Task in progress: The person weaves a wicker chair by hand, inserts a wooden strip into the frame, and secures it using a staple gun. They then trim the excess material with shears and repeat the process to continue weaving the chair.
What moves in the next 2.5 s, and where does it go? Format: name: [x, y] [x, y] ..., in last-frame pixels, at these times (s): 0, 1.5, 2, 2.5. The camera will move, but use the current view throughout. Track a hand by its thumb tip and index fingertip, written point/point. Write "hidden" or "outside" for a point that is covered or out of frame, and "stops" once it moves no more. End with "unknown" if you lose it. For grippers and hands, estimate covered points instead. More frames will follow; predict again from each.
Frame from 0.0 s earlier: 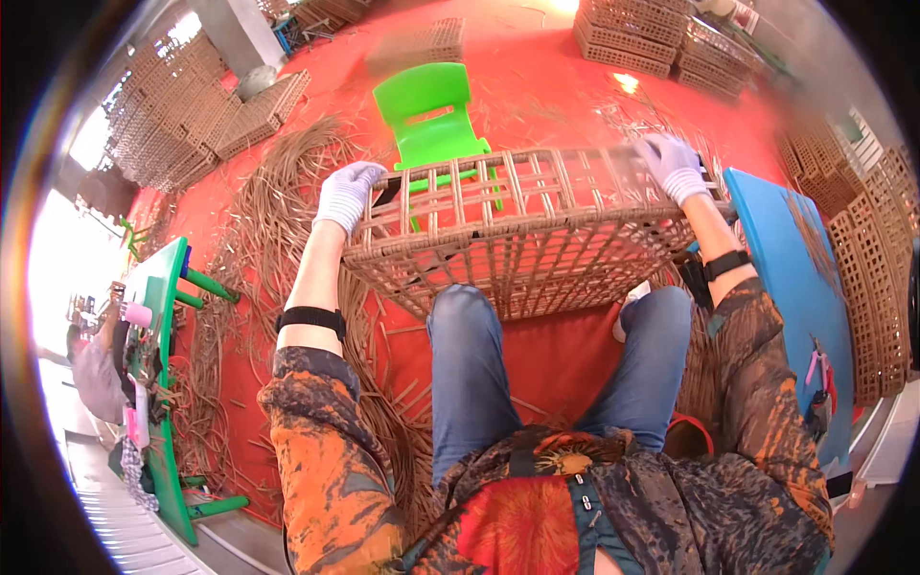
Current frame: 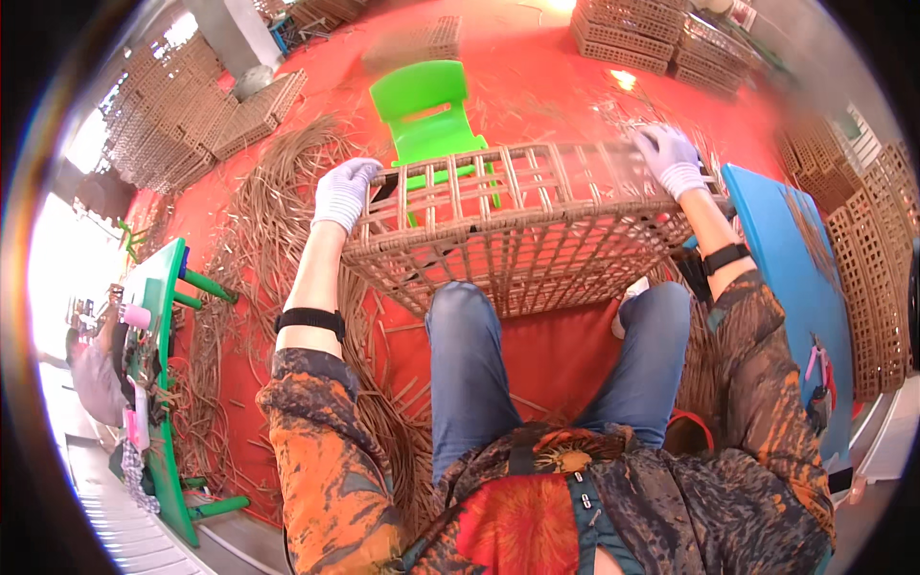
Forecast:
left hand: [368, 169]/[371, 168] [441, 230]/[446, 203] [375, 253]/[374, 220] [377, 247]/[375, 217]
right hand: [636, 136]/[641, 133] [499, 215]/[498, 207] [506, 215]/[503, 202] [504, 212]/[499, 199]

